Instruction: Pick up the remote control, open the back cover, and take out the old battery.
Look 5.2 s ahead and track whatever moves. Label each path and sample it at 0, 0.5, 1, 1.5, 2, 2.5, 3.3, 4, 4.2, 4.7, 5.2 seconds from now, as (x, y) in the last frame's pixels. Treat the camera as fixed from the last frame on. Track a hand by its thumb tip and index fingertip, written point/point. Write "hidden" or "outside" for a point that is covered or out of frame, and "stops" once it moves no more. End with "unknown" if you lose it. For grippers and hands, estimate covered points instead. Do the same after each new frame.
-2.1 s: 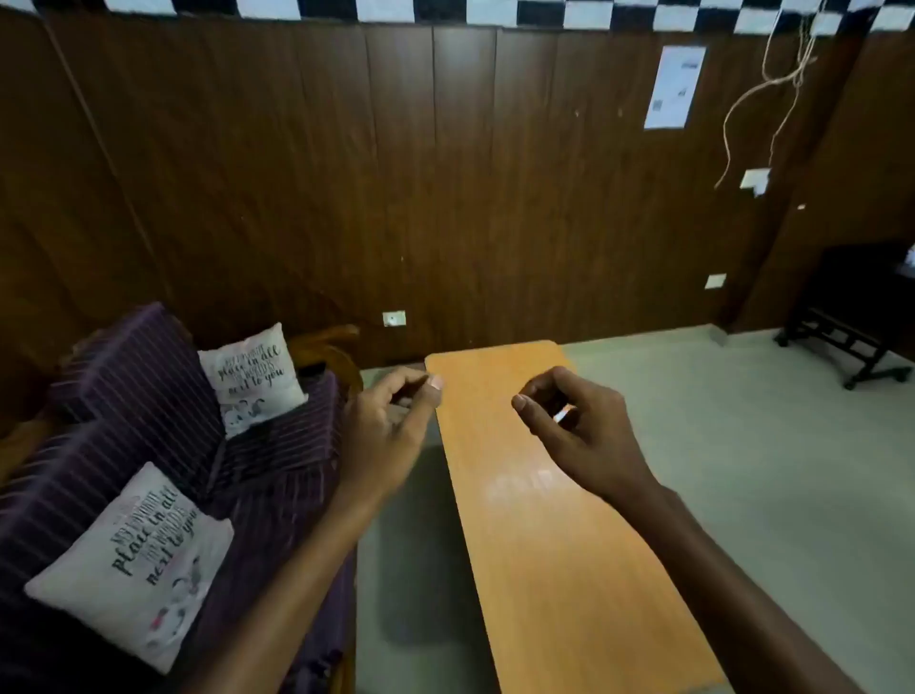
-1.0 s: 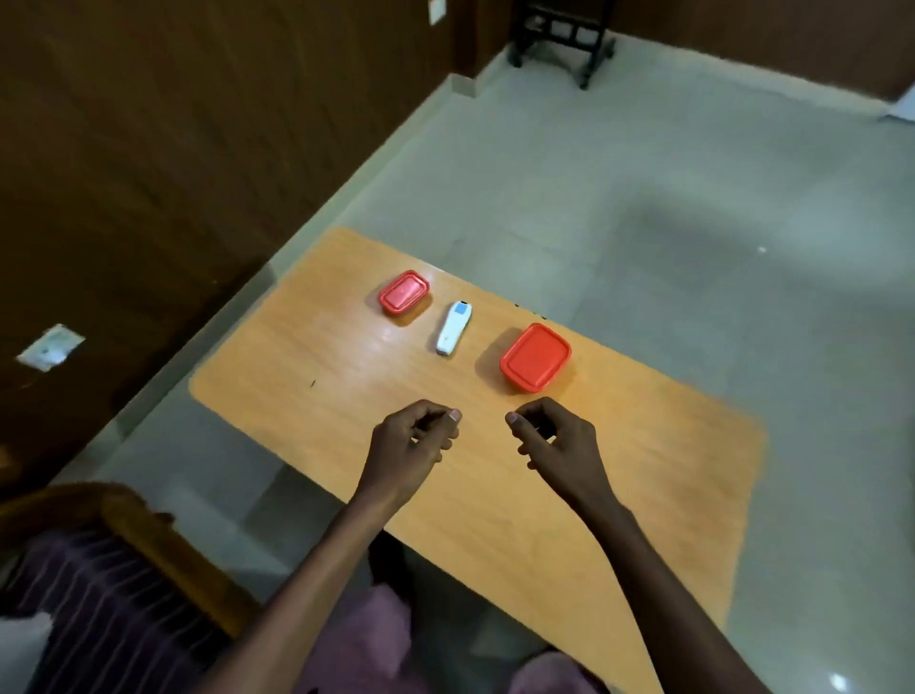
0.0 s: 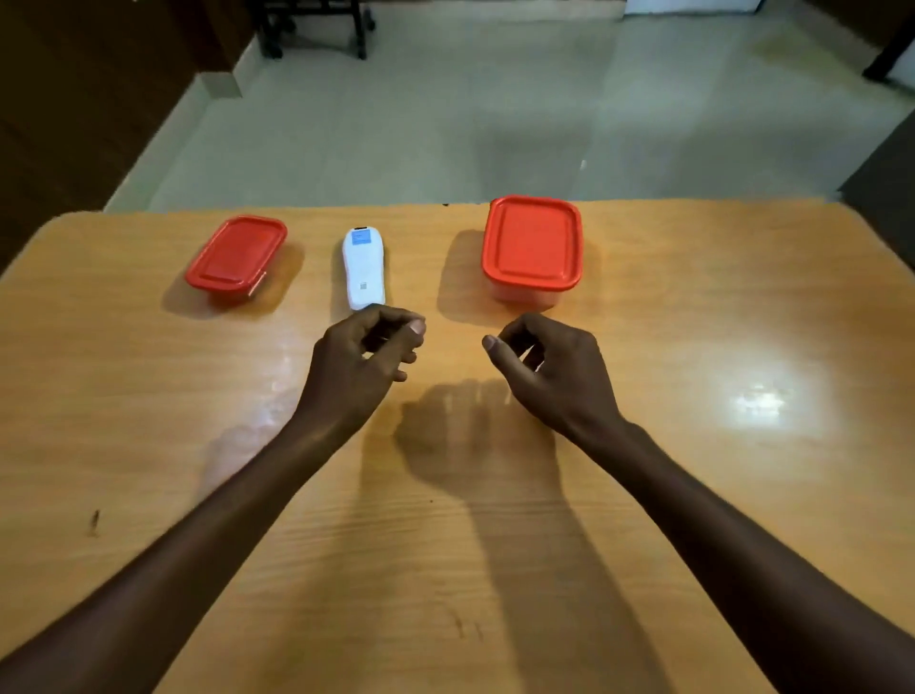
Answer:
white remote control: (365, 268) (365, 268) (368, 264) (400, 472) (425, 476) (414, 488) (416, 488) (381, 470) (378, 470) (387, 483) (403, 494)
white battery cover: (366, 291) (366, 291) (399, 372) (444, 483) (439, 518) (424, 547) (430, 558) (433, 562) (472, 517) (503, 503) (511, 522)
blue battery: hidden hidden hidden hidden hidden hidden hidden hidden (390, 541) (398, 550) (411, 586)
left hand: (414, 326)/(421, 326) (258, 474)/(266, 474) (248, 442)/(251, 448) (375, 527)/(400, 512) (403, 546)/(417, 479) (407, 548)/(418, 495) (416, 550)/(394, 476) (378, 509)/(365, 459) (371, 501)/(359, 454) (383, 510)/(371, 463) (402, 528)/(391, 476)
right hand: (490, 339)/(504, 353) (388, 411)/(415, 401) (335, 300)/(373, 286) (370, 567)/(400, 512) (436, 543)/(436, 512) (412, 561)/(407, 522) (420, 538)/(404, 477) (405, 591)/(414, 484) (447, 550)/(480, 457) (476, 503)/(521, 471) (413, 570)/(413, 551)

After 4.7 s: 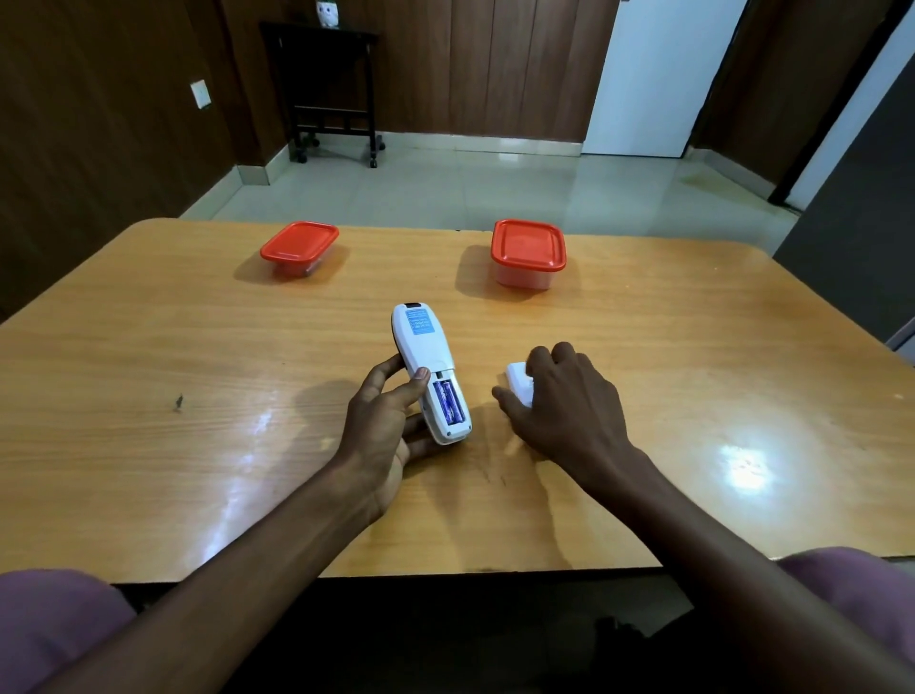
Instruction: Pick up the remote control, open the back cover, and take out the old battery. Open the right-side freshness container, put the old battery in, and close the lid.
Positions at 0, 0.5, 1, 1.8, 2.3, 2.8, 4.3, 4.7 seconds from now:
white remote control: (430, 369) (446, 365) (451, 369) (424, 364) (436, 364) (431, 388) (437, 409) (437, 409)
blue battery: (443, 403) (460, 405) (459, 399) hidden hidden hidden (510, 403) (510, 403)
blue battery: (453, 401) hidden hidden (446, 399) (459, 396) (488, 409) stops
large clear plastic container: (526, 269) (526, 269) (526, 269) (526, 269) (526, 269) (526, 269) (434, 341) (440, 354)
large red lid: (528, 245) (528, 245) (528, 245) (528, 245) (528, 245) (528, 245) (441, 310) (440, 321)
left hand: (432, 375)/(420, 349) (449, 379)/(439, 349) (452, 377)/(442, 347) (427, 368)/(410, 341) (444, 378)/(424, 356) (431, 380)/(417, 376) (425, 356)/(394, 301) (438, 364)/(402, 313)
right hand: (500, 384)/(532, 367) (458, 405)/(459, 390) (452, 405)/(476, 397) (476, 386)/(476, 384) (463, 410)/(465, 404) (491, 408)/(499, 411) (496, 366)/(492, 347) (520, 354)/(493, 322)

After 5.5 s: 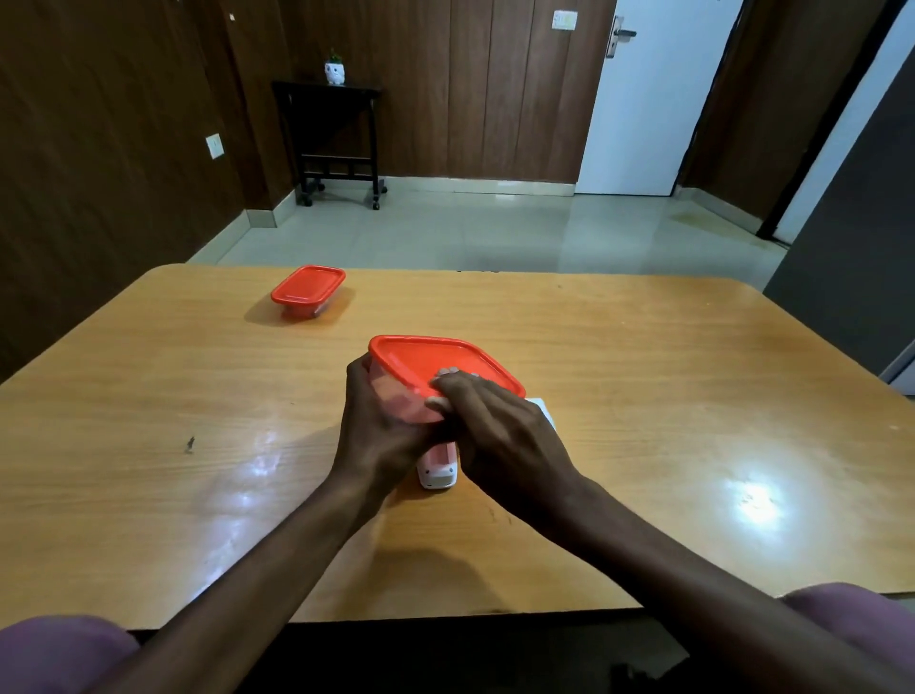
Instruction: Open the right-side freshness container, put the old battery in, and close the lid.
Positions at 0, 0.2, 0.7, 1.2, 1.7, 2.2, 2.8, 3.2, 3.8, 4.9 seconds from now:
blue battery: (511, 441) (511, 441) (511, 441) (511, 441) (511, 441) (511, 441) (511, 441) (511, 441) (511, 441) (528, 399)
blue battery: (494, 443) (494, 443) (494, 443) (494, 443) (494, 443) (494, 443) (494, 443) (494, 443) (494, 443) (495, 421)
large clear plastic container: (422, 395) (434, 388) (422, 375) (429, 376) (488, 392) (645, 441) (633, 425) (647, 429) (606, 416) (604, 420)
large red lid: (445, 365) (450, 330) (518, 318) (508, 344) (521, 351) stops
left hand: (472, 433)/(395, 356) (472, 440)/(399, 353) (457, 425)/(374, 340) (465, 425)/(380, 337) (534, 460)/(449, 355) (603, 525)/(621, 463) (591, 524)/(592, 461) (610, 539)/(616, 477) (578, 509)/(567, 451) (502, 434)/(509, 399)
right hand: (452, 388)/(448, 376) (491, 336)/(486, 324) (566, 323)/(557, 301) (549, 385)/(544, 350) (556, 388)/(560, 366) (701, 410)/(699, 389) (686, 417)/(674, 404) (693, 421)/(689, 412) (661, 411)/(653, 385) (532, 416)/(523, 379)

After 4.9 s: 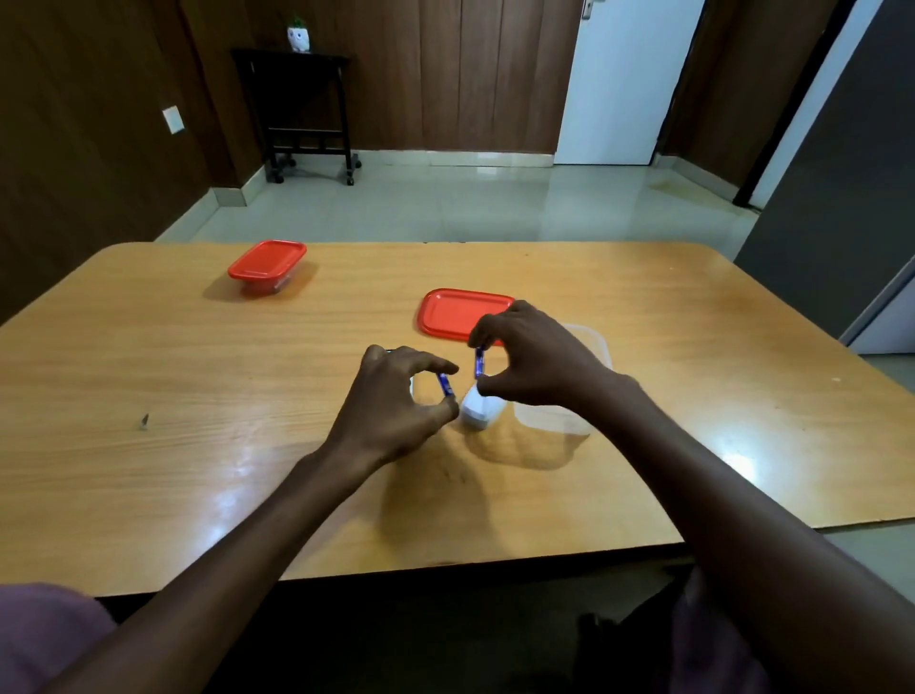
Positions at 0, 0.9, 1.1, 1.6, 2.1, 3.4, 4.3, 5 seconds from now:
blue battery: (479, 363) (562, 382) (562, 382) (562, 382) (562, 382) hidden hidden hidden
blue battery: (446, 386) (525, 385) (525, 385) (525, 385) (525, 385) hidden hidden hidden
large clear plastic container: (563, 389) (563, 389) (563, 389) (563, 389) (563, 389) (559, 401) (571, 411) (577, 418)
large red lid: (463, 313) (479, 309) (476, 314) (509, 311) (531, 263) (572, 367) (583, 384) (587, 391)
left hand: (452, 398)/(460, 364) (438, 313)/(433, 301) (435, 317)/(416, 308) (478, 326)/(455, 324) (494, 290)/(484, 255) (524, 413)/(558, 402) (581, 442)/(541, 409) (593, 443)/(560, 387)
right hand: (483, 380)/(475, 345) (541, 319)/(544, 304) (515, 323)/(535, 313) (528, 309)/(560, 329) (577, 248)/(560, 294) (605, 340)/(595, 329) (573, 319)/(593, 342) (575, 324)/(580, 344)

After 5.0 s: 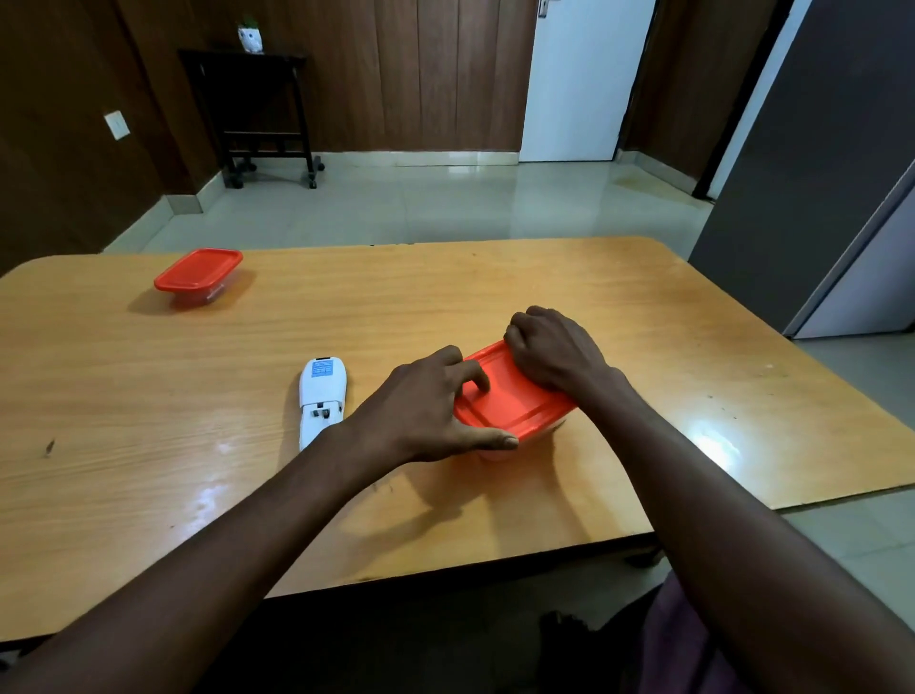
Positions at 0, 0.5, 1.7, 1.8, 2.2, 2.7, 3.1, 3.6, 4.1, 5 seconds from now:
large clear plastic container: (515, 418) (530, 425) (542, 445) (542, 442) (533, 435) (528, 435) (534, 439) (535, 442) (539, 416) (621, 319)
large red lid: (513, 392) (529, 399) (543, 417) (545, 417) (534, 412) (531, 412) (537, 414) (538, 416) (540, 385) (632, 293)
left hand: (516, 445)/(489, 388) (505, 456)/(488, 389) (500, 446)/(514, 385) (491, 435)/(518, 380) (516, 398)/(514, 359) (517, 383)/(529, 358) (494, 362)/(480, 373) (487, 361)/(478, 369) (493, 356)/(488, 363) (554, 331)/(550, 324)
right hand: (511, 322)/(519, 342) (527, 337)/(534, 351) (541, 343)/(568, 361) (542, 343)/(575, 368) (525, 352)/(532, 361) (535, 344)/(530, 350) (525, 330)/(535, 352) (498, 340)/(533, 368) (520, 395)/(527, 351) (624, 330)/(608, 318)

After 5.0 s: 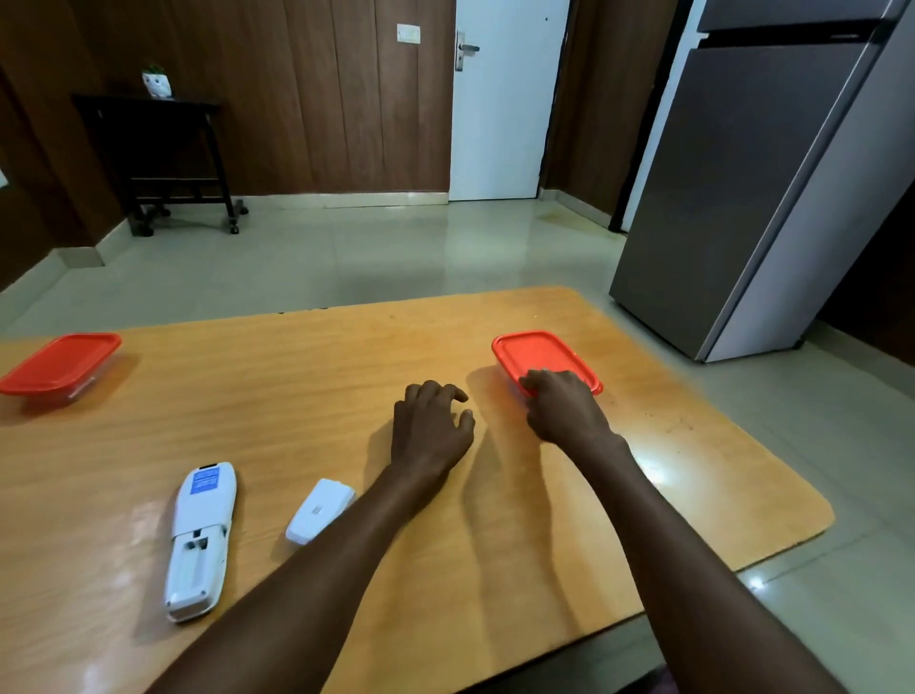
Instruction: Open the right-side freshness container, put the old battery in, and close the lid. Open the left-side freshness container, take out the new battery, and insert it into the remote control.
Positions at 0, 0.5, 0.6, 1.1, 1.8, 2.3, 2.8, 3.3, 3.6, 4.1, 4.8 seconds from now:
large clear plastic container: (540, 381) (560, 310) (556, 304) stops
large red lid: (545, 361) (562, 294) (559, 289) stops
small clear plastic container: (63, 382) (63, 382) (63, 382) (63, 382) (63, 382) (63, 382) (113, 426) (201, 507) (235, 503) (215, 512) (239, 495)
small red lid: (59, 363) (59, 363) (59, 363) (59, 363) (59, 363) (59, 363) (112, 394) (199, 474) (243, 471) (227, 482) (308, 411)
left hand: (468, 410)/(465, 400) (488, 383)/(482, 369) (485, 382)/(480, 369) (481, 381)/(473, 373) (15, 510)/(23, 495) outside (10, 560)/(11, 533) (81, 551)/(98, 526) (139, 576)/(170, 508) (207, 582)/(185, 511) (210, 599)/(164, 506)
right hand: (539, 403)/(524, 388) (555, 317)/(549, 312) (548, 309)/(545, 301) (511, 329)/(519, 303) (127, 445)/(140, 422) (41, 425)/(32, 389) (64, 451)/(69, 434) (232, 533)/(216, 521) (294, 503)/(243, 508) (136, 580)/(182, 546) (300, 400)/(293, 375)

